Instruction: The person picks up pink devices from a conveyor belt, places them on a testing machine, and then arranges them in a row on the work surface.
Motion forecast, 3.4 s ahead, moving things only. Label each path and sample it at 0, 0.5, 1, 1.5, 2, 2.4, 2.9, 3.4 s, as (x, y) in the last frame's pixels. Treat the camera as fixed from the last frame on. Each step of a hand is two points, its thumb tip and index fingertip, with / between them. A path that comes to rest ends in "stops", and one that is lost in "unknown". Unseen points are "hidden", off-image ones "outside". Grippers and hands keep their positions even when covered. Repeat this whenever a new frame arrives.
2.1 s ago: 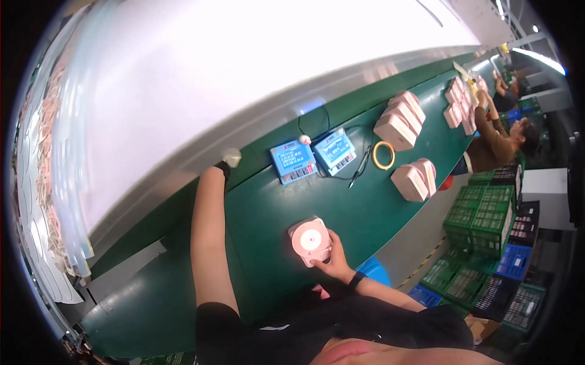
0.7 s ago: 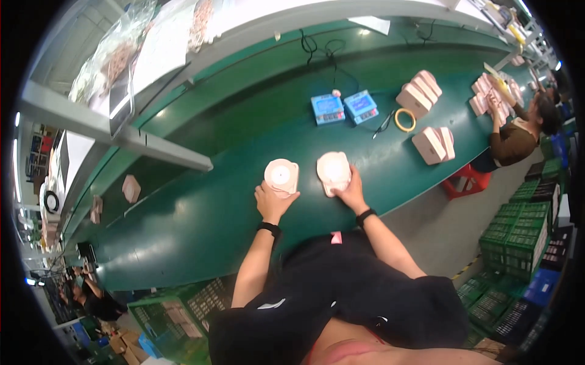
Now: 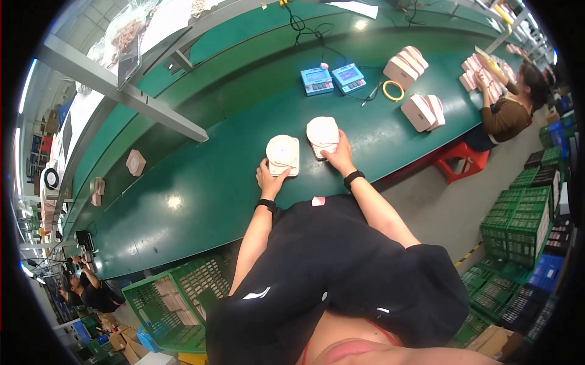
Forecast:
pink turntable-shaped device: (323, 137) (336, 131) (398, 121) (420, 120) stops
pink turntable-shaped device: (282, 155) (281, 155) (282, 156) (286, 157) (287, 154) (293, 151) (305, 150) (306, 151)
left hand: (288, 170)/(265, 159) (287, 169)/(265, 159) (287, 171)/(266, 160) (284, 173)/(267, 161) (286, 168)/(269, 158) (290, 165)/(278, 157) (275, 174)/(271, 171) (275, 177)/(272, 174)
right hand: (320, 154)/(339, 130) (336, 145)/(353, 128) (412, 126)/(406, 122) (434, 121)/(426, 118) (377, 137)/(380, 137) (307, 154)/(313, 133) (310, 164)/(313, 132) (311, 165)/(316, 136)

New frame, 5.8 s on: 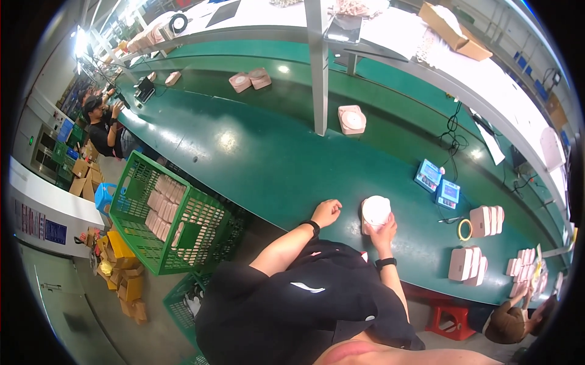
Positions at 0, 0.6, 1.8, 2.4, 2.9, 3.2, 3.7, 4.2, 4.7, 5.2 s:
pink turntable-shaped device: (376, 214) (405, 224) (452, 262) (452, 254) stops
pink turntable-shaped device: (352, 120) (352, 120) (371, 198) (393, 229) (393, 229) (394, 231) (392, 231) (392, 232) (390, 234) (387, 234)
left hand: (338, 211)/(339, 207) (336, 208)/(336, 202) (371, 209)/(362, 184) (330, 212)/(328, 206) (322, 204)/(320, 202) (322, 205)/(320, 203) (321, 205)/(319, 203) (321, 206)/(319, 203) (318, 206)/(318, 204) (348, 161)/(346, 148)
right hand: (366, 227)/(393, 212) (393, 237)/(410, 230) (453, 266)/(446, 276) (388, 242)/(404, 221) (388, 245)/(406, 224) (388, 246)/(407, 224) (386, 246)/(406, 225) (385, 247)/(406, 227) (384, 249)/(405, 229) (377, 255)/(404, 231)

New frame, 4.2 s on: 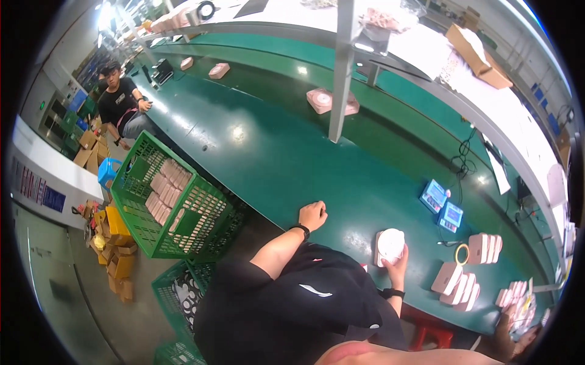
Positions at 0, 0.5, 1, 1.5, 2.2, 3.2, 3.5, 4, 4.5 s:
pink turntable-shaped device: (389, 247) (388, 248) (386, 248) (381, 252) (390, 249) (410, 240) stops
pink turntable-shaped device: (351, 104) (351, 104) (351, 104) (354, 126) (363, 233) (361, 238) (360, 238) (358, 241) (354, 237)
left hand: (323, 212)/(322, 210) (320, 212)/(320, 210) (356, 171)/(355, 158) (371, 137)/(368, 126) (355, 246)/(370, 218) (190, 231)/(168, 221) (191, 229)/(168, 222) (278, 211)/(263, 193) (309, 216)/(303, 199)
right hand: (381, 261)/(404, 244) (379, 263)/(403, 246) (372, 268)/(402, 247) (369, 271)/(396, 254) (377, 261)/(405, 249) (357, 256)/(378, 225) (356, 257)/(377, 224) (354, 259)/(374, 227) (352, 257)/(371, 225)

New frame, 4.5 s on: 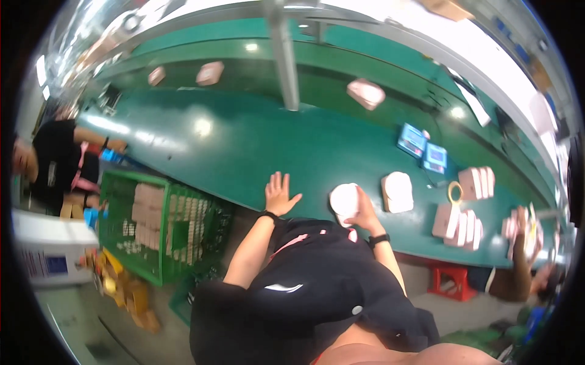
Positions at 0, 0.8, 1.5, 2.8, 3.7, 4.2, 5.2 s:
pink turntable-shaped device: (345, 203) (356, 201) (372, 199) (377, 194) (380, 192) (378, 194) (383, 188)
pink turntable-shaped device: (366, 93) (366, 93) (366, 93) (334, 185) (332, 187) (337, 185) (341, 189)
left hand: (295, 190)/(285, 174) (184, 318)/(189, 317) (383, 137)/(387, 124) (332, 195)/(327, 180) (332, 191)/(328, 177) (330, 194)/(325, 181) (340, 190)/(335, 183)
right hand: (347, 223)/(359, 186) (355, 218)/(367, 183) (365, 219)/(382, 193) (370, 209)/(385, 185) (372, 206)/(389, 183) (369, 209)/(388, 186) (369, 187)/(383, 170)

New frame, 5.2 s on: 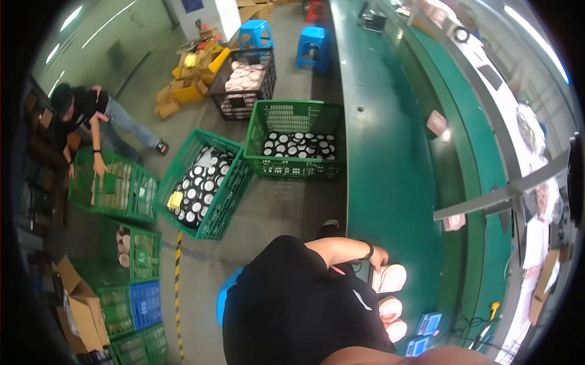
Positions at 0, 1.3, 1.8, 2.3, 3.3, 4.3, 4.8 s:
pink turntable-shaped device: (389, 278) (389, 277) (388, 275) (393, 292) stops
pink turntable-shaped device: (454, 221) (454, 221) (454, 221) (475, 275) (411, 254) (396, 266) (398, 263)
left hand: (378, 275)/(382, 268) (384, 273)/(381, 265) (385, 267)/(379, 260) (452, 258)/(462, 264) (383, 253)/(386, 244) (373, 254)/(368, 249) (373, 256)/(369, 251)
right hand: (387, 298)/(407, 304) (380, 314)/(405, 315) (385, 309)/(404, 317) (381, 308)/(396, 316) (398, 327)/(407, 332) (385, 333)/(390, 351) (388, 333)/(392, 351)

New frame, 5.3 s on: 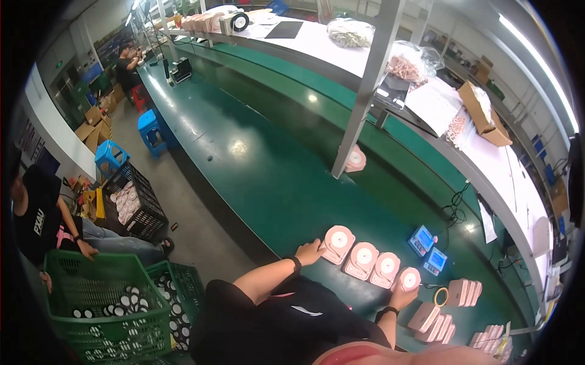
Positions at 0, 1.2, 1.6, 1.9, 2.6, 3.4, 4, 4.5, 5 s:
pink turntable-shaped device: (408, 280) (397, 293) (405, 290) (405, 290) (402, 289) (407, 290) stops
pink turntable-shaped device: (354, 159) (354, 159) (358, 179) (330, 188) (284, 216) (292, 218) stops
left hand: (324, 249)/(318, 247) (345, 188)/(355, 175) (365, 180)/(386, 178) (346, 199)/(355, 173) (280, 225)/(278, 221) (285, 230)/(284, 226) (288, 229)/(287, 226) (293, 235)/(287, 226) unknown
right hand: (399, 281)/(419, 286) (384, 295)/(408, 303) (392, 297)/(416, 296) (396, 295)/(414, 296) (402, 299)/(409, 295) (378, 282)/(382, 281) (378, 281)/(384, 279) (376, 281)/(384, 279) (369, 279)/(385, 280)

